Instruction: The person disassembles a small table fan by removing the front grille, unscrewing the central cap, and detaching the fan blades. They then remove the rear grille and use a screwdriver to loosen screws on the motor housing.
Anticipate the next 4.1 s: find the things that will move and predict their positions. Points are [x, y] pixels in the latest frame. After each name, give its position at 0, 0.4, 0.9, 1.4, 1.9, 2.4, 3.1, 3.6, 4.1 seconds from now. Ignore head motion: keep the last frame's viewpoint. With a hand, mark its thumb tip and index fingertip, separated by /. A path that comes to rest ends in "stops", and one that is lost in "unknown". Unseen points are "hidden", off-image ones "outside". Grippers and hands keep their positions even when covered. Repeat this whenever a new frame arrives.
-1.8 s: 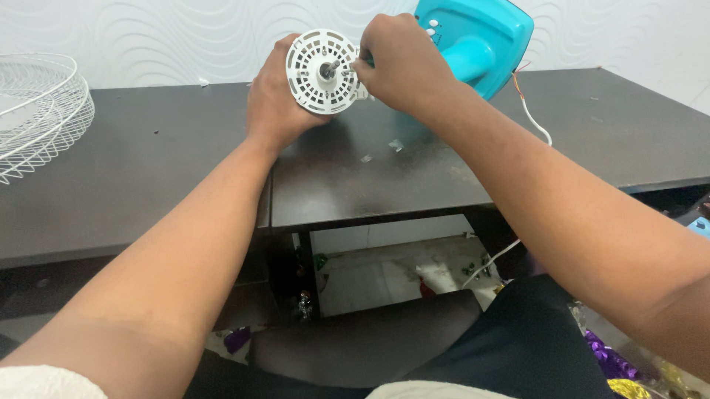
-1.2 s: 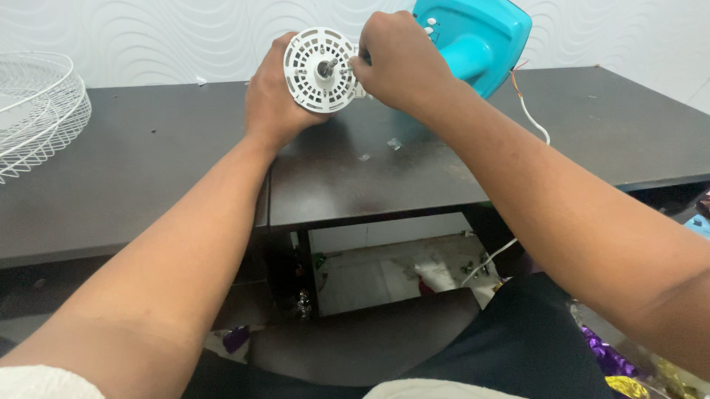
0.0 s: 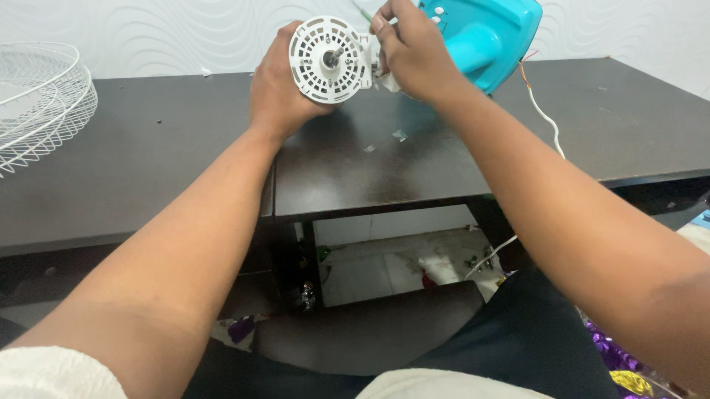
turquoise table fan with white motor housing: [453, 55] [441, 63] [439, 64] [442, 66] [449, 67] [450, 70] [443, 73] [438, 75] [438, 76]
green-handled screwdriver: [373, 21] [362, 53] [362, 57] [377, 48] [384, 48] [383, 49] [370, 68] [357, 74] [357, 75]
small metal screw: hidden hidden hidden hidden hidden [355, 51] [235, 84] [172, 101] [175, 100]
left hand: [343, 93]/[310, 30] [345, 92]/[310, 29] [344, 93]/[314, 28] [340, 99]/[312, 31] [314, 89]/[307, 35] [343, 64]/[341, 49] [302, 48]/[294, 42] [170, 106]/[165, 104] [171, 104]/[164, 104]
right hand: [366, 35]/[376, 32] [351, 63]/[360, 57] [352, 65]/[358, 56] [360, 60]/[367, 55] [361, 61]/[365, 58] [356, 59]/[360, 56] [349, 66]/[355, 56] [339, 75]/[347, 71] [339, 75]/[347, 73]

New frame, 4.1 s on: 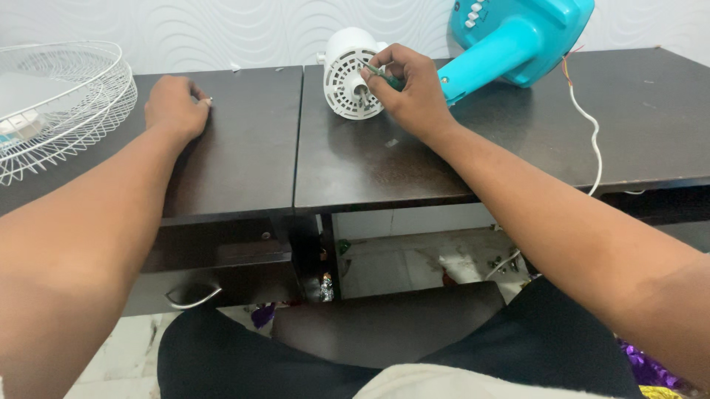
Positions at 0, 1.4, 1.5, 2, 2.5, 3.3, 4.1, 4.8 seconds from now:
turquoise table fan with white motor housing: [464, 74] [466, 72] [466, 73] [473, 64] [475, 60] [486, 47] [490, 55] [488, 57]
green-handled screwdriver: [382, 74] [386, 74] [386, 74] [415, 37] [394, 55] [410, 28] [401, 63] [408, 61]
small metal screw: [210, 100] [182, 107] stops
left hand: [206, 103]/[200, 103] [177, 101]/[162, 92] [174, 96]/[165, 89] [343, 127]/[325, 42] [358, 118]/[340, 21] [378, 106]/[348, 25] [381, 114]/[353, 32] [382, 116]/[354, 33]
right hand: [364, 74]/[372, 72] [368, 73]/[375, 72] [369, 73]/[375, 71] [389, 54]/[406, 45] [387, 58]/[398, 49] [396, 48]/[415, 15] [399, 56]/[400, 63] [397, 58]/[398, 55]

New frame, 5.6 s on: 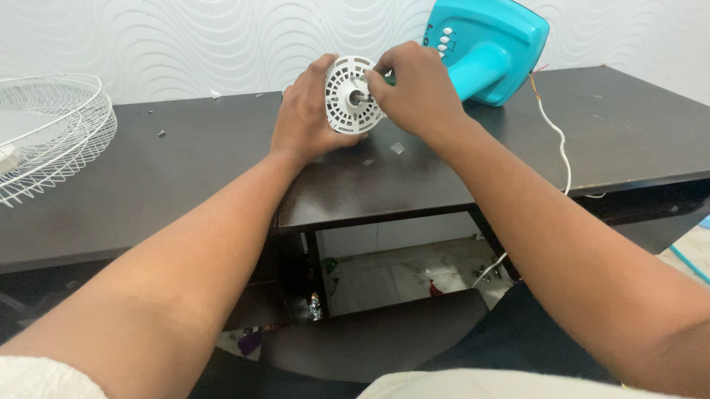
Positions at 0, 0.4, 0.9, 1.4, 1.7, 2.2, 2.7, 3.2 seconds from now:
green-handled screwdriver: [387, 80] [386, 75] [387, 75] [386, 72] [382, 71] stops

